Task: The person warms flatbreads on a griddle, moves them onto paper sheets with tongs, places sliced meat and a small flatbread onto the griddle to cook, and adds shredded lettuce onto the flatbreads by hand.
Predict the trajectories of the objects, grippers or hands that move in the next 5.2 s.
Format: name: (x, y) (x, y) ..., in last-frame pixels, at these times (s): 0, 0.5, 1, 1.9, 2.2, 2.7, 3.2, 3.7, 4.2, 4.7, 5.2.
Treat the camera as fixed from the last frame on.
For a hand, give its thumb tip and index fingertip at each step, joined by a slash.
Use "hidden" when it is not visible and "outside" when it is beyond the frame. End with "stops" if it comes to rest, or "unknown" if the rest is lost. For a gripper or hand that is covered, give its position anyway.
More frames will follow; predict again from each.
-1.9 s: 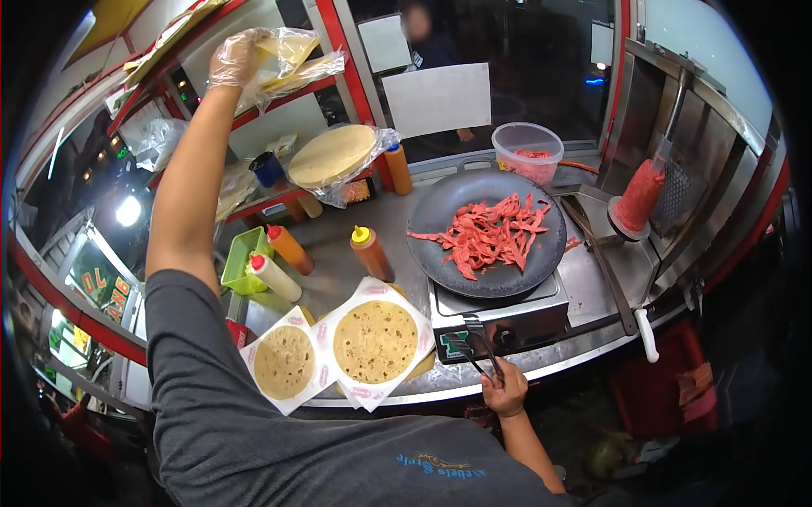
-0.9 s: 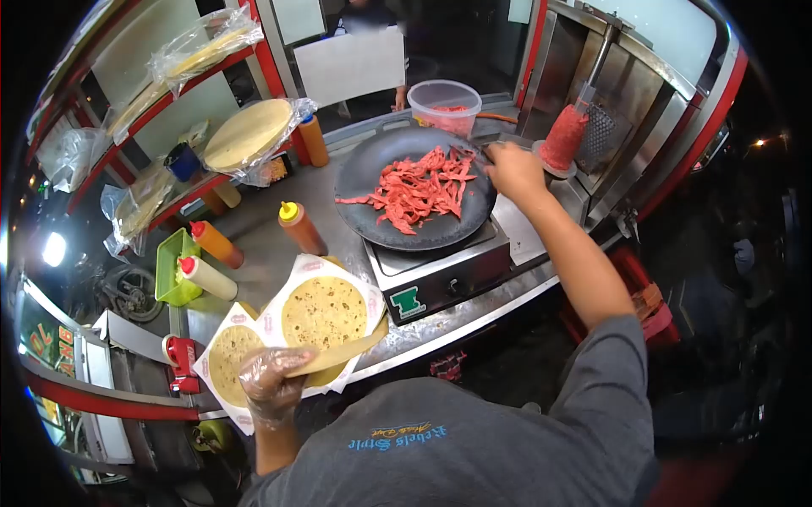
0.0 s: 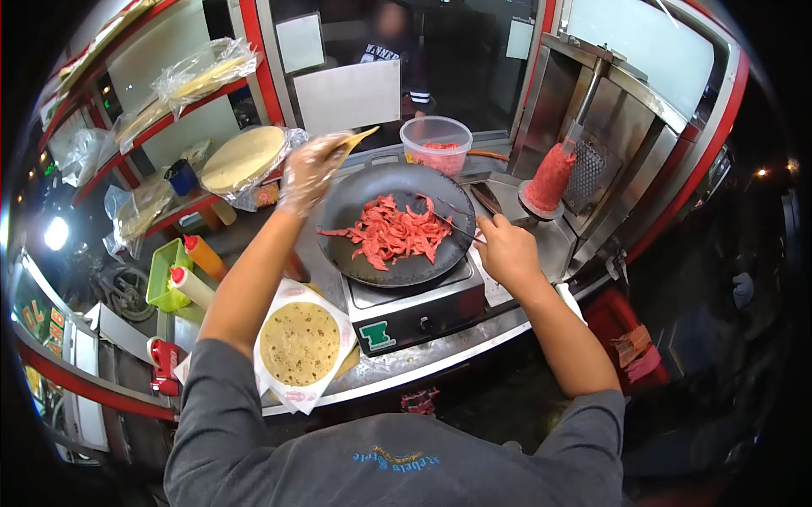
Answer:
small pale flatbread: (355, 139) (384, 180) (382, 172) stops
metal tongs: (449, 217) (451, 190) (400, 202) (449, 223) (400, 206) (409, 244) (426, 227) (401, 238) (460, 193) (446, 208) (468, 220)
left hand: (343, 153)/(347, 141) (393, 438)/(419, 431) (330, 442)/(335, 436) (300, 433)/(301, 424) (230, 390)/(237, 390) (252, 383)/(255, 382) (259, 385)/(260, 383) (262, 387)/(263, 388) (261, 385)/(262, 387) (261, 386)/(260, 383) (263, 385)/(265, 389)
right hand: (479, 241)/(484, 225) (458, 191)/(465, 201) (415, 193)/(425, 207) (460, 236)/(464, 213) (416, 222)/(427, 229) (439, 243)/(446, 246) (433, 239)/(442, 221) (424, 251)/(431, 234) (467, 210)/(473, 198) (451, 225)/(460, 217) (474, 242)/(486, 234)

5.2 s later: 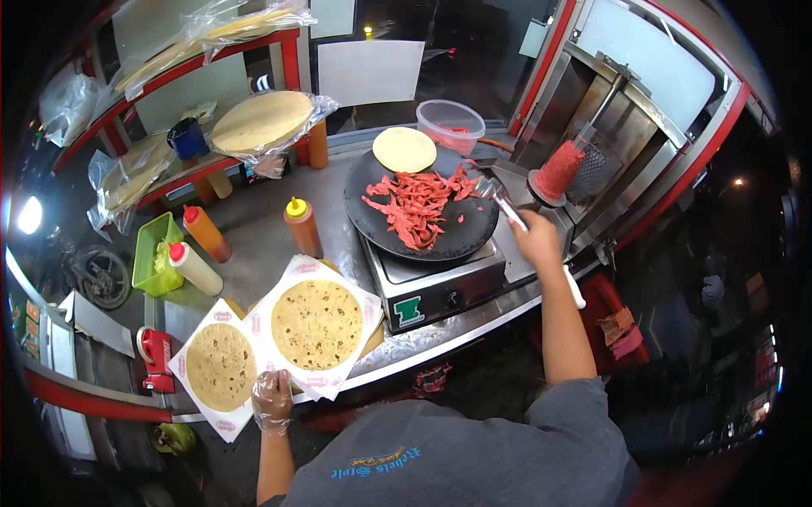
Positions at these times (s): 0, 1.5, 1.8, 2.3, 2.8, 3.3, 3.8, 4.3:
metal tongs: (500, 202) (434, 208) (459, 173) (428, 198) (458, 230) (474, 195) (464, 236) (432, 202)
pile of sliced red meat: (417, 204) (418, 206) (422, 207) (406, 213) (433, 205) (433, 204) (452, 200) (434, 205)
right hand: (506, 222)/(514, 215) (458, 226)/(464, 209) (466, 198)/(477, 190) (444, 229)/(450, 211) (479, 246)/(482, 229) (485, 214)/(488, 202) (480, 250)/(479, 234) (452, 205)/(463, 214)

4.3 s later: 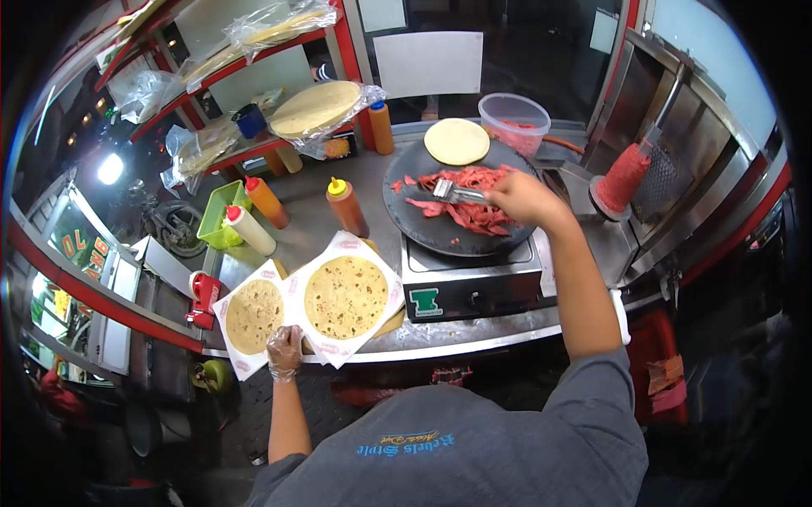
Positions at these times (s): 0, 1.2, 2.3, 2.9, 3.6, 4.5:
metal tongs: (462, 194) (517, 208) (564, 219) (578, 210) (420, 308) (374, 267)
blue mug: (250, 120) (250, 120) (250, 120) (250, 120) (250, 121) (348, 228)
left hand: (295, 327)/(294, 330) (296, 330)/(297, 332) (291, 327)/(291, 331) (281, 325)/(288, 330) (255, 120)/(219, 101) (327, 251)/(315, 241)
right hand: (482, 199)/(496, 211) (523, 221)/(530, 205) (569, 240)/(577, 237) (578, 237)/(589, 229) (425, 349)/(439, 327) (397, 306)/(405, 282)

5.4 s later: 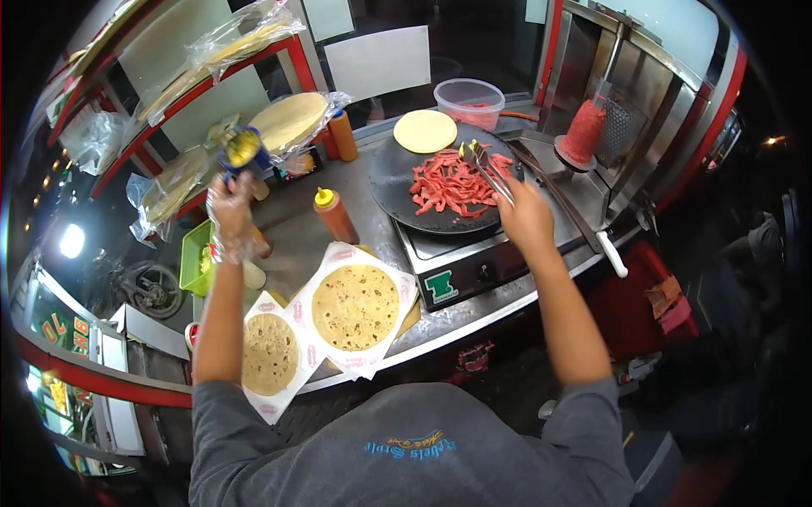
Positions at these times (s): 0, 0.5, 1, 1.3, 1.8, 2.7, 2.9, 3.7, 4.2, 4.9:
metal tongs: (488, 174) (478, 155) (484, 158) (456, 158) (498, 161) (466, 176) (477, 146) (503, 157) (532, 179) (469, 196)
blue mug: (244, 151) (220, 148) stops
pile of sliced red meat: (454, 184) (457, 182) (457, 180) (450, 183) (456, 184) (441, 195) (440, 186) (440, 190) (440, 190) (421, 187)
left hand: (250, 175)/(242, 188) (222, 149)/(216, 157) (316, 329)/(314, 305) (357, 379)/(359, 363) (372, 389)/(377, 376) (389, 383)/(394, 372) (381, 382)/(384, 371) (376, 391)/(380, 381) (339, 390)/(340, 382) (347, 383)/(349, 373)
right hand: (494, 205)/(502, 190) (493, 171)/(505, 185) (503, 171)/(507, 164) (488, 168)/(483, 155) (510, 174)/(503, 153) (490, 172)/(499, 182) (498, 161)/(499, 143) (502, 172)/(503, 156) (539, 172)/(541, 182) (487, 215)/(494, 192)

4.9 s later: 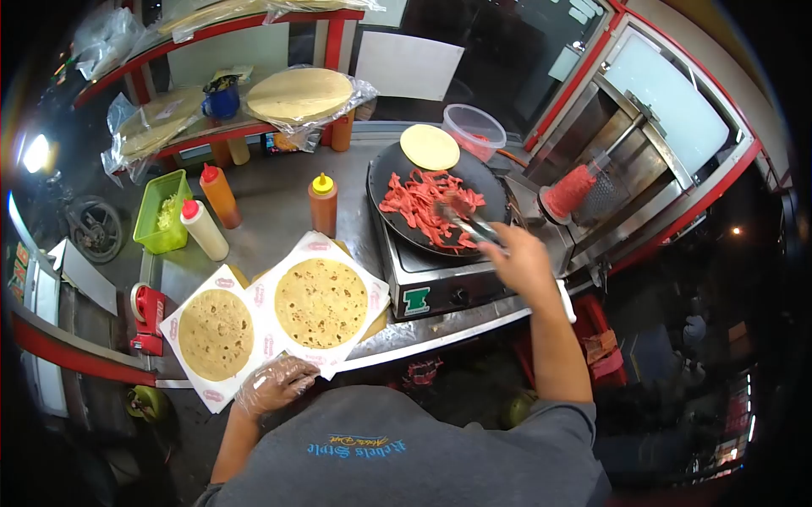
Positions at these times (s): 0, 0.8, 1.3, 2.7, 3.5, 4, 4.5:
metal tongs: (472, 226) (495, 217) (488, 213) (497, 182) (500, 177) (491, 186) (467, 186)
pile of sliced red meat: (429, 204) (450, 202) (446, 202) (443, 201) (443, 201) (443, 201) (431, 205)
left hand: (314, 383)/(316, 372) (322, 375)/(323, 365) (306, 282)/(303, 271) (388, 386)/(385, 372) (335, 393)/(338, 383) (336, 406)/(338, 395) (372, 400)/(376, 388)
right hand: (485, 247)/(495, 227) (510, 216)/(517, 233) (497, 233)/(506, 215) (513, 193)/(515, 191) (507, 179)/(510, 191) (511, 196)/(512, 202) (496, 195)/(502, 202)

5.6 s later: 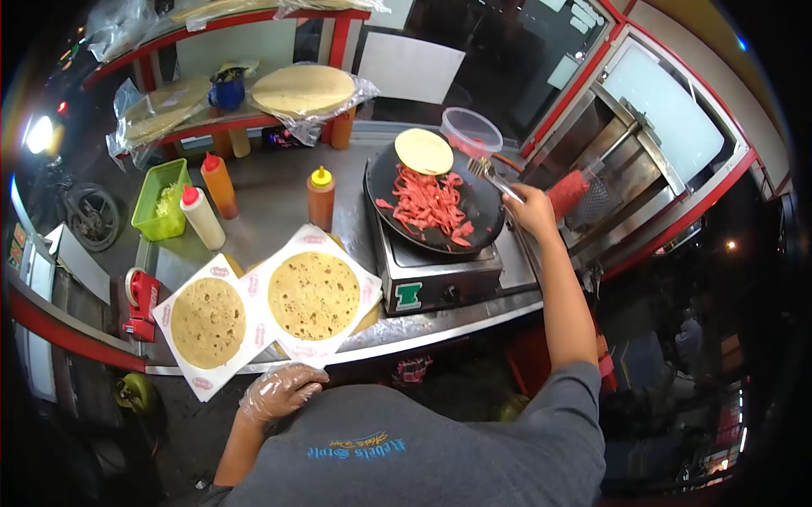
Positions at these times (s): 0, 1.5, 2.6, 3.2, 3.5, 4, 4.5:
metal tongs: (496, 181) (461, 198) (478, 205) (485, 220) (483, 217) (511, 211) (443, 239)
left hand: (321, 390)/(325, 380) (329, 378)/(337, 369) (343, 385)/(348, 376) (336, 383)/(343, 373) (371, 387)/(376, 377) (402, 381)/(403, 372) (204, 281)/(200, 272)
right hand: (500, 201)/(507, 189) (470, 214)/(477, 206) (476, 221)/(486, 209) (486, 233)/(495, 219) (491, 230)/(500, 217) (517, 233)/(524, 218) (441, 286)/(448, 265)

